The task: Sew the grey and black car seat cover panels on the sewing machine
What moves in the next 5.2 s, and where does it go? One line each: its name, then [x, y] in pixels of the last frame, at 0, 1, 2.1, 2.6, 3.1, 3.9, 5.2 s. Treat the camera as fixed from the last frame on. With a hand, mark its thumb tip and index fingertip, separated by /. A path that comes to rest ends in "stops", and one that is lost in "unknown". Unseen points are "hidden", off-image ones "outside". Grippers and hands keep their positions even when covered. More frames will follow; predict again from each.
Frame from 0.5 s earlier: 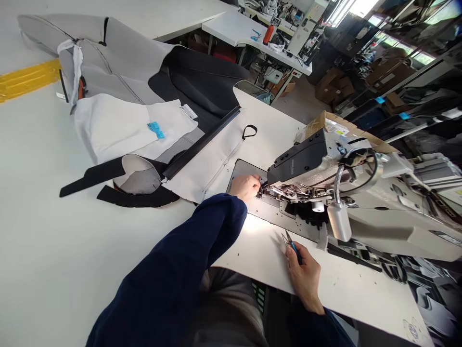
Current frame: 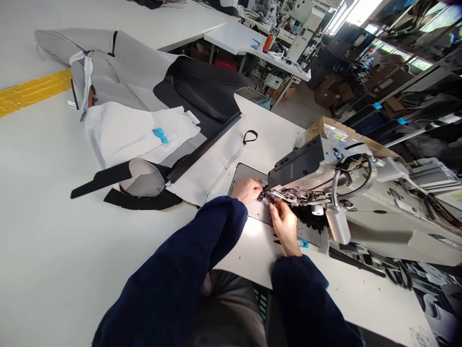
grey and black car seat cover: [153, 120] [153, 120] [153, 120] [164, 120] [178, 165] [187, 155] [198, 139]
blue thread snips: [297, 242] [297, 242] [297, 242] [291, 249] [328, 274] stops
left hand: [258, 189]/[263, 191] [259, 192]/[263, 193] [175, 225]/[191, 213] [131, 182]/[128, 166] [175, 259]/[163, 248] [232, 236]/[247, 229] [254, 214]/[264, 207]
right hand: [272, 205]/[272, 200] [268, 198]/[267, 205] [361, 283]/[352, 277] [298, 260]/[288, 247] [256, 252]/[252, 237] [273, 203]/[272, 205] [281, 208]/[271, 207]

